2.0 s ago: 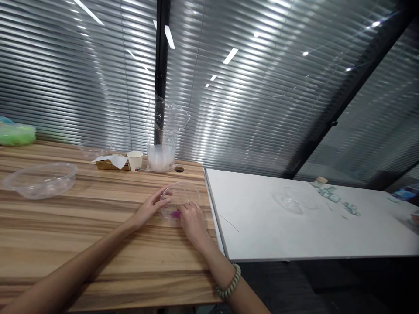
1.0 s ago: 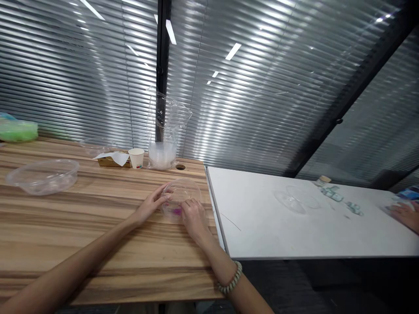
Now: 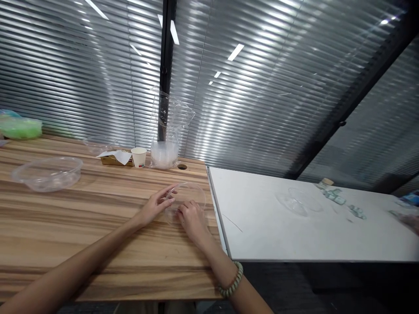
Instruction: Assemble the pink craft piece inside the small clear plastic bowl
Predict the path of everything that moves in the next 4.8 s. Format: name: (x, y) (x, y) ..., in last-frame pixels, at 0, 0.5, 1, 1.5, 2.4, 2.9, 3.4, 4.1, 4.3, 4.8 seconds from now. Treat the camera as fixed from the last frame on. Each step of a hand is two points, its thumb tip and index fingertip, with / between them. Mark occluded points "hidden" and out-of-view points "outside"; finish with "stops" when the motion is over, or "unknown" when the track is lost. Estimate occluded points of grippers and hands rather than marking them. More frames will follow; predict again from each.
small clear plastic bowl: (185, 201) (186, 203) (184, 199) (180, 198) (178, 198) stops
left hand: (174, 199)/(178, 185) (176, 200)/(179, 186) (174, 194)/(176, 183) (169, 187)/(172, 181) stops
right hand: (179, 213)/(178, 213) (180, 210)/(178, 212) (185, 202)/(180, 204) (187, 201)/(183, 201) (187, 203)/(182, 203) (184, 203)/(179, 205) (183, 203)/(177, 205) (180, 205)/(177, 206) stops

